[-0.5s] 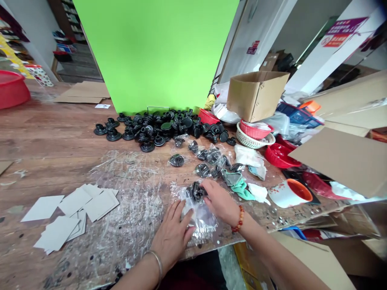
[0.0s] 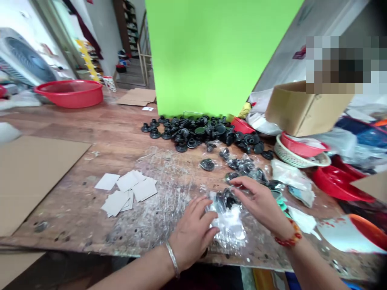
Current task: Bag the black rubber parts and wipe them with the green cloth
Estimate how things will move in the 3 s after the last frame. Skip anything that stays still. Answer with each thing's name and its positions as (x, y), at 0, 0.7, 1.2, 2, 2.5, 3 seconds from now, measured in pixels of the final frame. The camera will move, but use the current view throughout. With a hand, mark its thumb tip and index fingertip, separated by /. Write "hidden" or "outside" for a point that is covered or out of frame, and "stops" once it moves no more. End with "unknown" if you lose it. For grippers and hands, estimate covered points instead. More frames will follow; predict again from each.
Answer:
bagged black rubber part: (207, 164) (207, 164) (207, 164) (187, 180) (186, 201) (180, 207)
grey cardboard square: (145, 189) (136, 186) (151, 187) (192, 188) (184, 190) (173, 197)
bagged black rubber part: (224, 154) (224, 154) (224, 154) (224, 154) (224, 154) (212, 158)
left hand: (213, 227)/(216, 219) (128, 187)/(126, 184) (152, 188)/(155, 180) (184, 181)/(190, 181) (186, 194)/(185, 187) (175, 198)/(171, 185)
right hand: (231, 190)/(227, 184) (141, 196)/(142, 183) (171, 171)/(172, 175) (195, 181)/(198, 176) (208, 162)/(208, 162) (214, 155)/(209, 153)

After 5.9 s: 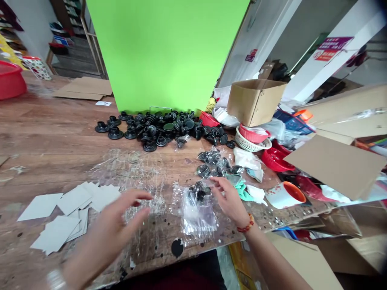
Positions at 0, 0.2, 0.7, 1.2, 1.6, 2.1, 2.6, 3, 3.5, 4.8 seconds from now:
bagged black rubber part: (195, 192) (195, 192) (190, 191) (179, 204) (176, 216) (143, 237) (69, 279) (70, 273) (101, 259) hidden
bagged black rubber part: (201, 192) (200, 191) (198, 189) (187, 203) (194, 210) (192, 207) (187, 209) (183, 210) stops
grey cardboard square: (104, 198) (104, 198) (104, 198) (104, 198) (104, 198) (104, 198) (104, 200) (83, 234) (86, 268) hidden
left hand: (149, 207)/(147, 195) (193, 205)/(194, 180) (206, 202)/(198, 178) (188, 219)/(189, 193) (183, 226)/(189, 200) (145, 245)/(140, 221) outside/(56, 269) outside/(49, 263) (90, 271)/(84, 249) unknown
right hand: (213, 187)/(209, 179) (207, 193)/(202, 185) (203, 186)/(199, 182) (190, 200)/(186, 196) (193, 194)/(193, 206) (190, 206)/(194, 204) (108, 208)/(98, 192) (84, 226)/(87, 231) (199, 169)/(197, 166) unknown

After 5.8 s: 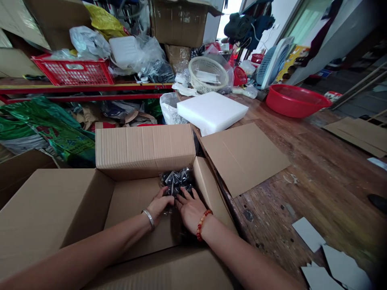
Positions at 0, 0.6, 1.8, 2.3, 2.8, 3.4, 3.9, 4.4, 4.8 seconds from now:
grey cardboard square: (345, 268) (345, 268) (345, 268) (345, 268) (345, 268) (376, 274) hidden hidden outside
right hand: (180, 209)/(175, 203) (180, 203)/(177, 201) outside unknown

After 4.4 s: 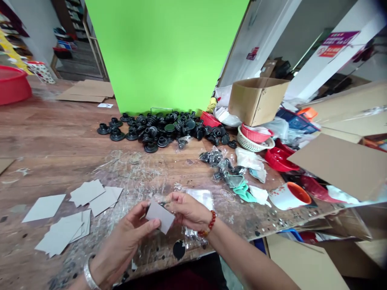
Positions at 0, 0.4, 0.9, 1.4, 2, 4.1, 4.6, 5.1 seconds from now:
bagged black rubber part: (158, 208) (145, 217) (117, 228) hidden hidden hidden hidden hidden
grey cardboard square: (160, 217) (137, 212) hidden hidden hidden hidden hidden hidden
bagged black rubber part: (204, 157) (203, 156) (126, 210) outside hidden hidden hidden hidden
bagged black rubber part: hidden hidden hidden hidden hidden (184, 169) (210, 159) (132, 199)
left hand: (162, 216)/(160, 206) (141, 214)/(137, 208) (128, 218)/(130, 210) outside unknown
right hand: (161, 207)/(165, 205) (205, 155)/(201, 156) (131, 220)/(123, 212) outside unknown

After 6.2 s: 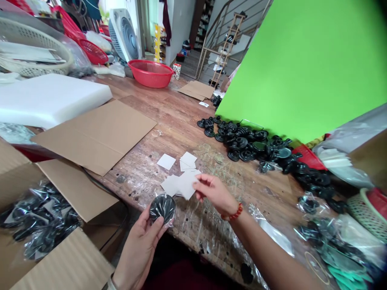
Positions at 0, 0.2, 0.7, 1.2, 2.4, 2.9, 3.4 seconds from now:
bagged black rubber part: (162, 209) (180, 216) (219, 224) (218, 217) (175, 209) (198, 214) (218, 219)
grey cardboard square: (188, 184) (180, 204) (194, 210) (194, 209) (166, 203) (175, 206) (184, 208)
grey cardboard square: hidden hidden hidden hidden (198, 181) (204, 176) (204, 176)
bagged black rubber part: (308, 205) (308, 205) (308, 205) (308, 205) (308, 205) (308, 205) (303, 195)
left hand: (166, 214)/(160, 198) (180, 218)/(170, 197) (197, 218)/(186, 198) (194, 216)/(188, 198) (170, 205)/(164, 193) unknown
right hand: (195, 181)/(195, 185) (188, 202)/(188, 202) (206, 210)/(205, 210) (207, 209)/(206, 209) (205, 190)/(207, 184) (243, 199)/(242, 201) (315, 183)/(309, 188)

